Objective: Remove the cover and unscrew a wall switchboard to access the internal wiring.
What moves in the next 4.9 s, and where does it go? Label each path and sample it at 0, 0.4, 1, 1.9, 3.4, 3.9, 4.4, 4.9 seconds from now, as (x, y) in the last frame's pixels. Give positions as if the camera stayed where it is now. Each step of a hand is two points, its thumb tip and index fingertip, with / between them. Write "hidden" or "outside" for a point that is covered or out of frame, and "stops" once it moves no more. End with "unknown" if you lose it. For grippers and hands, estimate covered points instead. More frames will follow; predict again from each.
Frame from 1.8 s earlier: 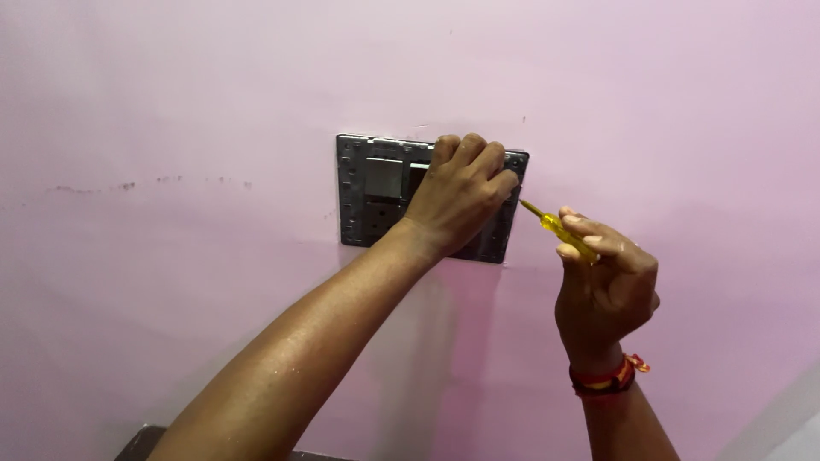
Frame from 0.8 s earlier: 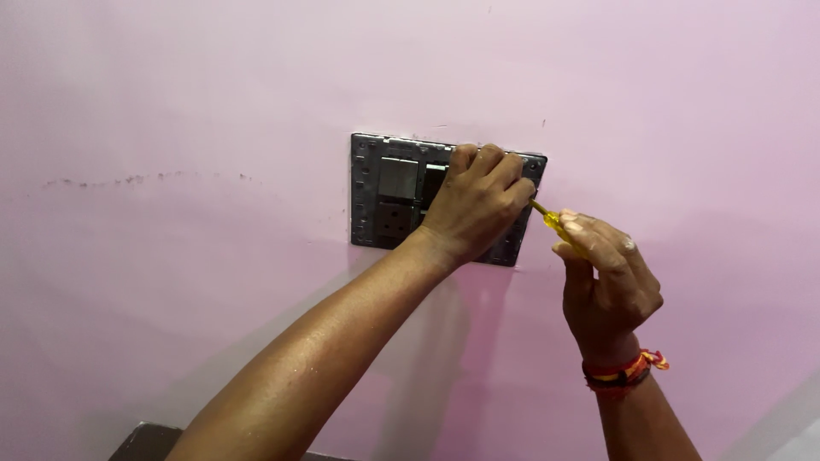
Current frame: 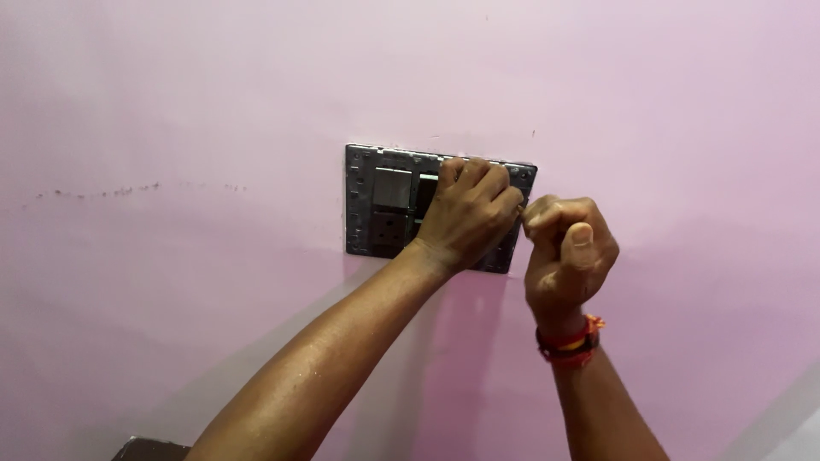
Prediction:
yellow tester screwdriver: (532, 224) (531, 218) (532, 220) (532, 224) hidden hidden hidden (660, 288)
right hand: (585, 221)/(546, 222) (550, 219)/(540, 213) (524, 238)/(524, 227) (542, 248)/(535, 241) unknown

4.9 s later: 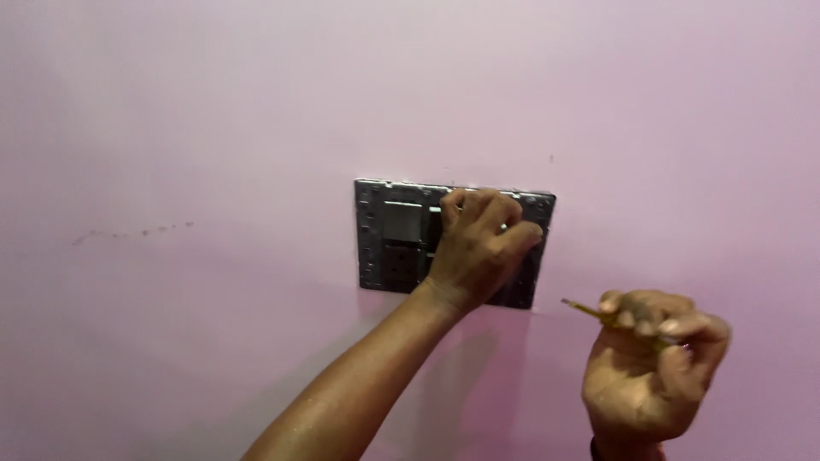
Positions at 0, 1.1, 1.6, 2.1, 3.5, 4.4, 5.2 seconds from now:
yellow tester screwdriver: (612, 320) (583, 252) (546, 252) (540, 250) (492, 229) (569, 301) outside
left hand: (528, 230)/(529, 240) (519, 255)/(529, 248) (516, 229)/(539, 229) (509, 225)/(521, 229) (504, 221)/(517, 233) (511, 223)/(524, 229) outside
right hand: (672, 351)/(668, 347) (596, 264)/(623, 268) (553, 260)/(574, 266) (534, 250)/(561, 243) (508, 256)/(519, 248) (554, 317)/(550, 299) outside

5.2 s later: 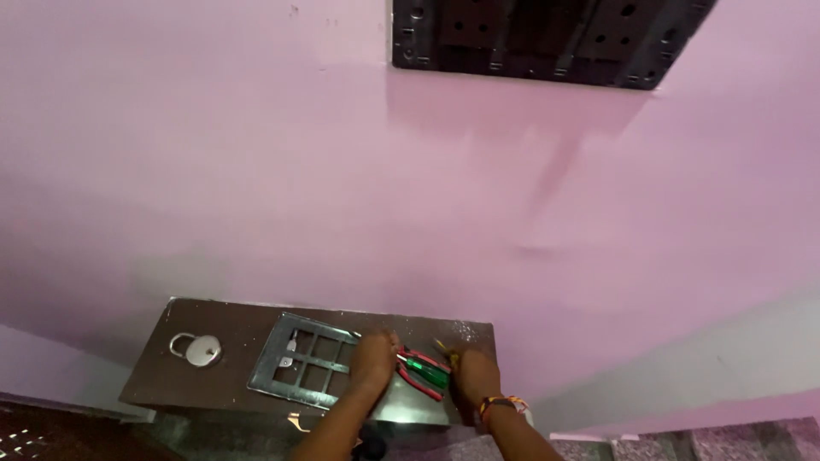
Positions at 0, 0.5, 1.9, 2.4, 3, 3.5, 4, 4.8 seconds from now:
yellow tester screwdriver: (448, 355) (460, 325) (464, 373) (464, 373) (464, 373) (464, 373) (464, 373) hidden
green-handled screwdriver: (416, 365) (416, 365) (389, 337) (327, 245) (331, 142) (342, 100) (357, 81) (339, 33)
left hand: (393, 343)/(393, 345) (396, 328)/(398, 328) (373, 372)/(368, 354) (324, 321)/(301, 253) (306, 239)/(308, 151) (340, 106)/(306, 165) (310, 177)/(293, 134) (309, 82)/(283, 86)
right hand: (451, 357)/(448, 353) (455, 355)/(453, 346) (405, 372)/(400, 364) (397, 139)/(360, 136) (386, 28)/(348, 20) (403, 8)/(379, 14) (398, 5)/(379, 9) outside

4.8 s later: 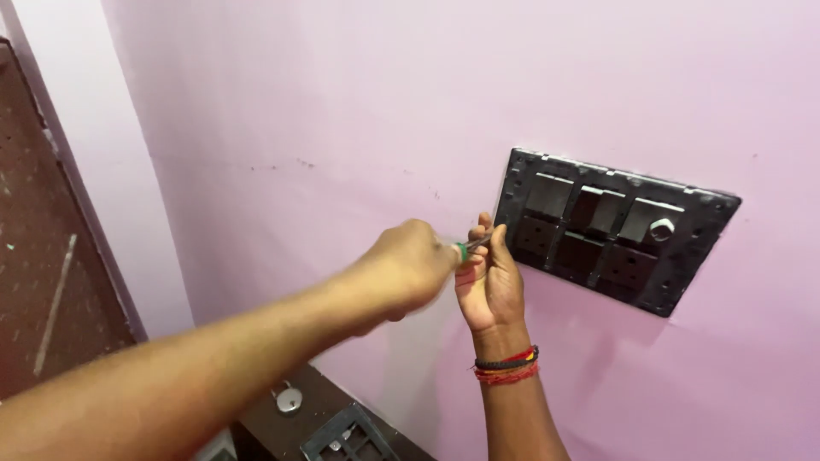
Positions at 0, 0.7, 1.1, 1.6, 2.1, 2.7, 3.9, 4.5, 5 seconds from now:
left hand: (438, 267)/(427, 265) (456, 275)/(434, 281) (449, 273)/(437, 284) (453, 262)/(431, 255) (448, 267)/(440, 266) (437, 260)/(424, 272) (462, 284)/(457, 256) (453, 283)/(443, 257) (446, 263)/(430, 254)

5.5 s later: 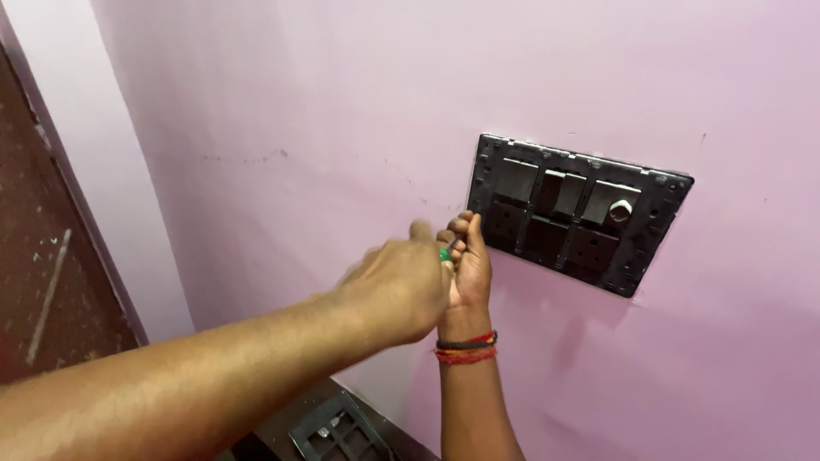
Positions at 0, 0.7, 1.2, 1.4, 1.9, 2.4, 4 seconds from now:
green-handled screwdriver: (446, 254) (441, 241) (433, 247) (435, 246) (432, 253) (431, 255) (419, 265)
left hand: (438, 273)/(416, 279) (408, 272)/(402, 255) (395, 286)/(403, 245) (426, 264)/(406, 265) (417, 263)/(406, 288) (414, 277)/(404, 271) (397, 290)/(389, 276)

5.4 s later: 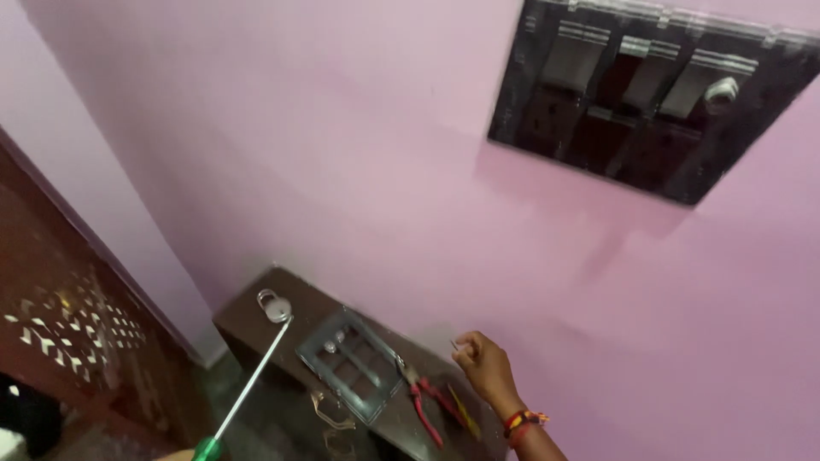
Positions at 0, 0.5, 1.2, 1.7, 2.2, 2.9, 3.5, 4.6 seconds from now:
green-handled screwdriver: hidden outside (253, 408) (436, 102) (481, 79) (500, 32) (491, 44) (490, 59)
right hand: (454, 349)/(452, 340) (475, 431)/(471, 431) (470, 369)/(460, 364) (525, 55)/(484, 49) (531, 48)/(509, 43) (539, 26)/(520, 11) (538, 19)/(523, 16) (536, 26)/(522, 16)

